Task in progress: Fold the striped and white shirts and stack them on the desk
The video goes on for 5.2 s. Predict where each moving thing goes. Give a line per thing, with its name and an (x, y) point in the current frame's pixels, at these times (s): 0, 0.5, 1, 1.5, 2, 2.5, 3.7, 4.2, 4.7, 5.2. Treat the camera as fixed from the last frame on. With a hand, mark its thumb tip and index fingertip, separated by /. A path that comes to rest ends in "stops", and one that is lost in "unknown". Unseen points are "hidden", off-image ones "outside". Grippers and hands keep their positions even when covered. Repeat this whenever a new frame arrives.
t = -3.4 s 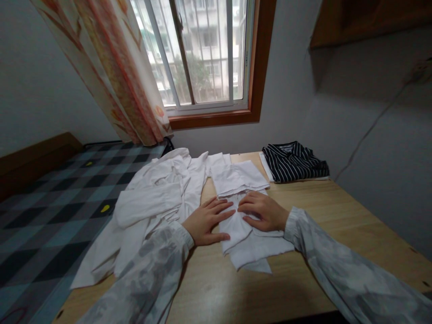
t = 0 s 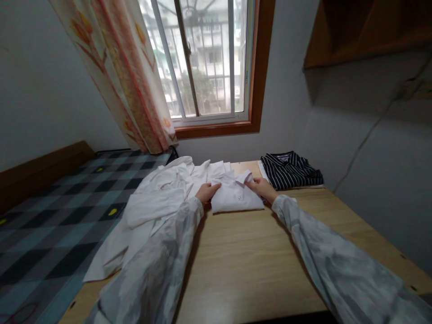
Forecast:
left hand: (223, 182)/(220, 186) (217, 187)/(213, 183) (218, 186)/(220, 183) (221, 184)/(221, 183) (223, 186)/(217, 184) (219, 182)/(216, 186) (218, 184)/(217, 185) (218, 179)/(213, 177) (229, 212)/(232, 196) (226, 212)/(215, 196)
right hand: (244, 182)/(246, 185) (245, 183)/(248, 174) (243, 185)/(238, 181) (246, 185)/(244, 182) (243, 182)/(244, 177) (246, 176)/(246, 179) (250, 177)/(252, 177) (254, 178)/(258, 175) (251, 212)/(245, 195) (256, 203)/(259, 202)

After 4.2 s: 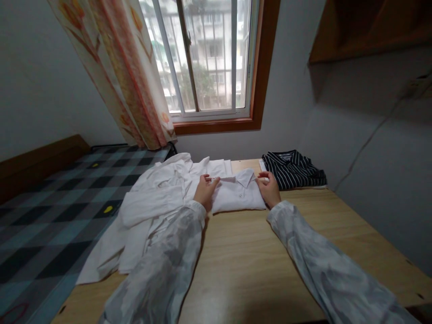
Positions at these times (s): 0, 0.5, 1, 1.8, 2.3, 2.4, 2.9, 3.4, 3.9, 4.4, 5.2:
left hand: (218, 177)/(212, 175) (229, 212)/(232, 196) (226, 212)/(215, 195) (223, 209)/(218, 209) (223, 208)/(215, 214) (222, 210)/(214, 215) (224, 189)/(217, 196) (228, 197)/(227, 183) (231, 204)/(231, 198) (224, 202)/(218, 197) (227, 206)/(222, 202)
right hand: (256, 177)/(260, 174) (252, 213)/(246, 196) (258, 203)/(260, 203) (259, 196)/(264, 200) (260, 198)/(267, 203) (259, 197)/(263, 199) (256, 186)/(255, 180) (258, 192)/(261, 186) (264, 191)/(266, 195) (263, 200)/(268, 205) (265, 198)/(273, 197)

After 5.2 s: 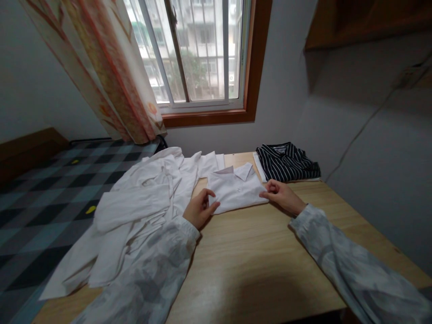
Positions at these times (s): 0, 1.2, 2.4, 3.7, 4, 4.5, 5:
left hand: (219, 203)/(214, 199) (217, 199)/(211, 204) (206, 191)/(204, 199) unknown
right hand: (259, 193)/(267, 192) (263, 187)/(268, 196) (262, 205)/(269, 207) (247, 172)/(250, 179) (247, 172)/(251, 181) (238, 180)/(236, 171) (238, 183)/(245, 170)

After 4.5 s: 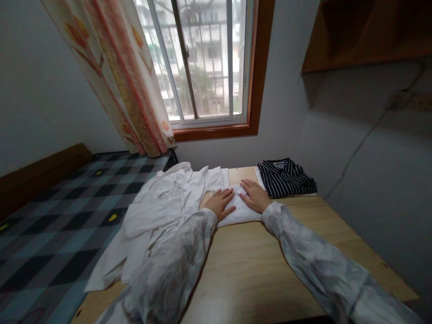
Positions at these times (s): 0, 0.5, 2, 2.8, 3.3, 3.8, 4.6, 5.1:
white collared shirt: (237, 206) (237, 206) (239, 205) (243, 204) (285, 171) (282, 177) (291, 176) (291, 178)
left hand: (235, 206)/(236, 193) (228, 207)/(225, 195) (221, 214)/(223, 202) (221, 210)/(213, 201) (220, 209)/(214, 202) (221, 209)/(214, 202) (227, 217)/(222, 205) (220, 215)/(216, 204)
right hand: (242, 194)/(240, 185) (242, 196)/(249, 183) (256, 210)/(256, 196) (255, 186)/(254, 183) (291, 155)/(294, 155) (297, 169)/(301, 164) (277, 183)/(278, 173) (255, 217)/(249, 205)

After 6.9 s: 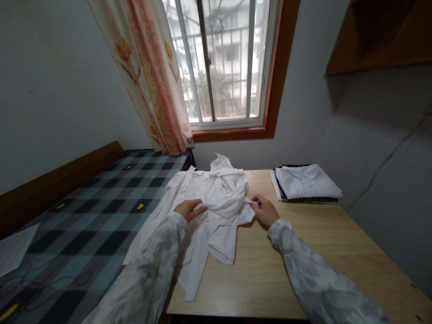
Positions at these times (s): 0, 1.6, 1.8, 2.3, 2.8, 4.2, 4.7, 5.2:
white long-sleeved shirt: (221, 200) (252, 203) (251, 205) (257, 207) (260, 212) (254, 215) (254, 217) (253, 218)
left hand: (207, 210)/(203, 211) (185, 189)/(185, 188) (203, 196)/(209, 191) (216, 212)/(217, 214) (206, 208)/(212, 207) (247, 191)/(246, 195) (246, 193)/(248, 192) (248, 193)/(247, 196)
right hand: (251, 203)/(251, 204) (340, 181)/(341, 181) (314, 191)/(319, 193) (312, 195)/(314, 195) (328, 200)/(330, 193) (255, 189)/(254, 188) (252, 186)/(256, 187) (249, 191)/(253, 185)

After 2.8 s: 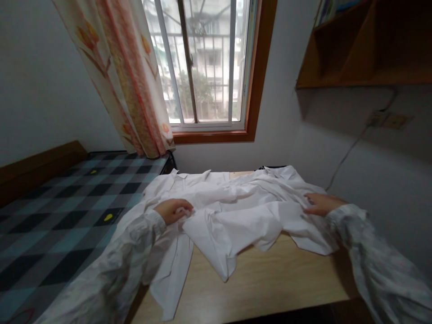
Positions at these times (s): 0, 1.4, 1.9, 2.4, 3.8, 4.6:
white long-sleeved shirt: (243, 214) (238, 217) (238, 219) (237, 221) stops
left hand: (188, 215)/(195, 213) (230, 194)/(230, 198) (229, 196)/(232, 195) (231, 196)/(231, 199) (230, 192)/(230, 198) (229, 192)/(231, 194)
right hand: (302, 198)/(303, 192) (239, 191)/(237, 191) (236, 189)/(239, 190) (232, 194)/(237, 188) (234, 195)/(232, 188) (232, 196)/(234, 196)

